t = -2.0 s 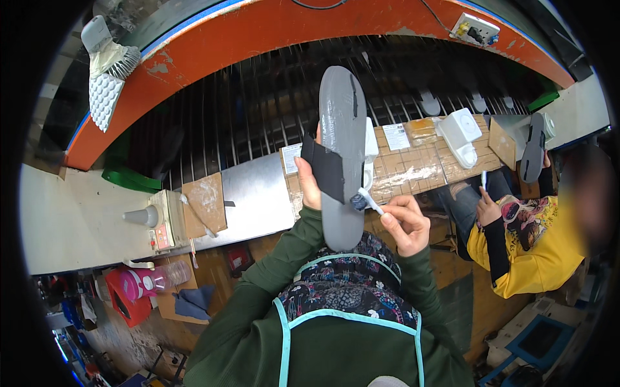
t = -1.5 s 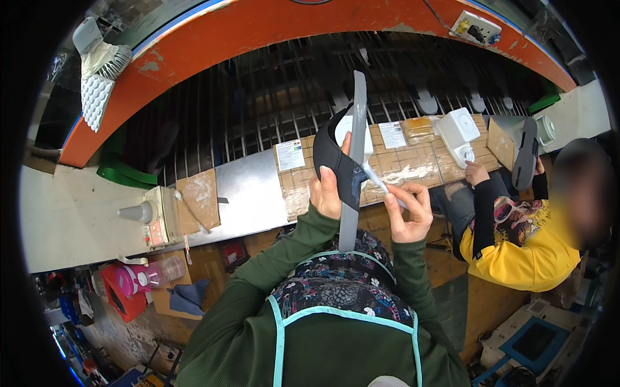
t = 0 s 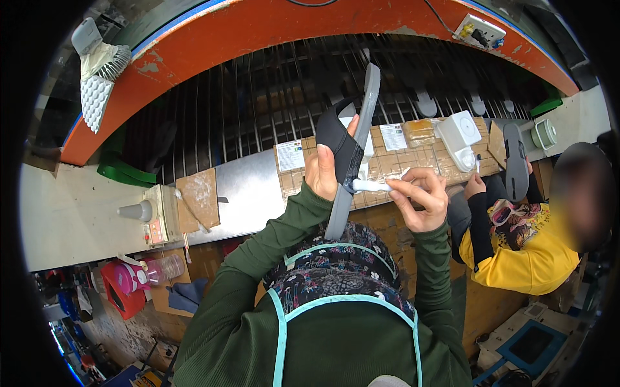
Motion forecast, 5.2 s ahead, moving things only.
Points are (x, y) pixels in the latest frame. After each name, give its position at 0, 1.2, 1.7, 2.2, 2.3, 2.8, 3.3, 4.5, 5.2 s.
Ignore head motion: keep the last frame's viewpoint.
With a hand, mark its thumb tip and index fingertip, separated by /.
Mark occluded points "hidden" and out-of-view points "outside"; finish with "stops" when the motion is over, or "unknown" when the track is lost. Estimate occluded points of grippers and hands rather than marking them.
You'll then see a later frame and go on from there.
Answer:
gray slide sandal with black strap: (355, 155) (308, 164) (258, 196) (286, 167) (291, 162) (311, 161) (316, 157) (331, 150) (331, 146)
white toothbrush with dark bristles: (380, 187) (391, 186) (371, 185) (368, 196) (371, 206) (368, 209) (366, 196) (378, 189) (379, 184)
left hand: (329, 142)/(344, 113) (255, 158)/(292, 146) (254, 213)/(250, 184) (313, 207)/(259, 140) (317, 214)/(266, 137) (333, 224)/(298, 139) (335, 225)/(310, 136) (336, 221)/(325, 124) (335, 217)/(325, 119)
right hand: (391, 192)/(390, 181) (396, 192)/(395, 189) (375, 188)/(376, 185) (373, 204)/(371, 196) (376, 213)/(376, 202) (377, 217)/(377, 208) (380, 207)/(378, 195) (387, 197)/(388, 185) (388, 191)/(389, 179)

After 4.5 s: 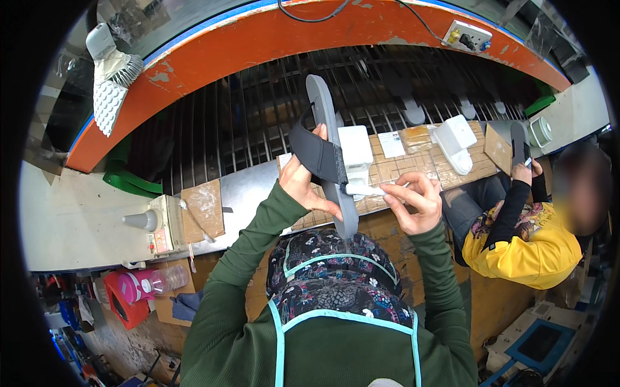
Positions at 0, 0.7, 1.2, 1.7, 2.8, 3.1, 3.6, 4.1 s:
gray slide sandal with black strap: (330, 157) (331, 153) (326, 147) (313, 144) (303, 166) (300, 175) (309, 190) (309, 186)
white toothbrush with dark bristles: (376, 192) (377, 187) (375, 191) (369, 190) (342, 176) (330, 174) (314, 163) (316, 163)
left hand: (338, 224)/(324, 132) (336, 220)/(324, 127) (334, 211)/(318, 122) (327, 197)/(297, 112) (294, 161)/(296, 152) (285, 160)/(306, 161) (280, 169)/(315, 178) (283, 168)/(309, 180)
right hand: (385, 199)/(385, 187) (386, 194)/(386, 181) (386, 197)/(385, 185) (382, 197)/(380, 184) (357, 180)/(352, 168) (347, 175)/(340, 164) (327, 166)/(322, 155) (332, 164)/(326, 153)

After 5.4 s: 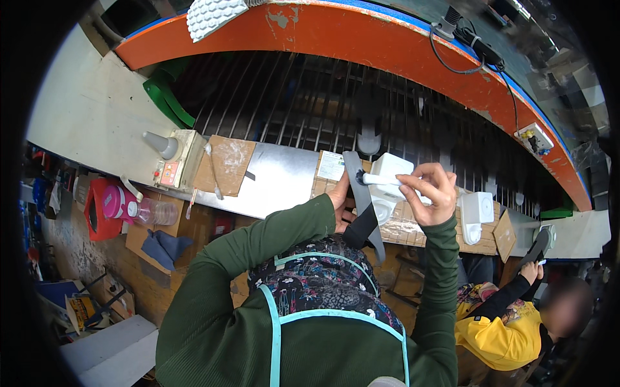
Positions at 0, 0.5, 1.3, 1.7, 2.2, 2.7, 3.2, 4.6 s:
gray slide sandal with black strap: (363, 206) (369, 212) (373, 216) (374, 215) (375, 220) (367, 230) (369, 191) (339, 162)
white toothbrush with dark bristles: (390, 181) (392, 183) (396, 194) (397, 200) (407, 183) (403, 191) (430, 203) (411, 231)
left hand: (347, 162)/(365, 195) (347, 162)/(372, 201) (348, 164)/(379, 204) (348, 158)/(378, 208) (377, 188)/(389, 202) (371, 193)/(383, 192) (347, 147)/(374, 175) (345, 205)/(335, 146)
right hand: (400, 189)/(402, 177) (401, 191)/(403, 178) (405, 200)/(405, 189) (407, 206)/(408, 195) (411, 191)/(415, 180) (416, 196)/(419, 186) (417, 205)/(414, 206) (375, 230)/(395, 215)

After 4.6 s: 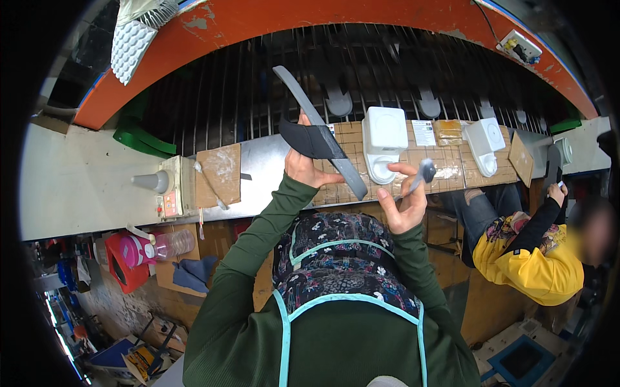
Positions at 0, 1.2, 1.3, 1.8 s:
gray slide sandal with black strap: (321, 134) (341, 167) (342, 164) (337, 138)
white toothbrush with dark bristles: (418, 181) (411, 106) (417, 102) (389, 181)
left hand: (343, 174)/(310, 119) (333, 155)/(333, 123) (338, 169)/(332, 129) (336, 189)/(333, 119)
right hand: (379, 191)/(396, 169) (384, 117)/(401, 113) (392, 116)/(405, 117) (391, 188)/(395, 175)

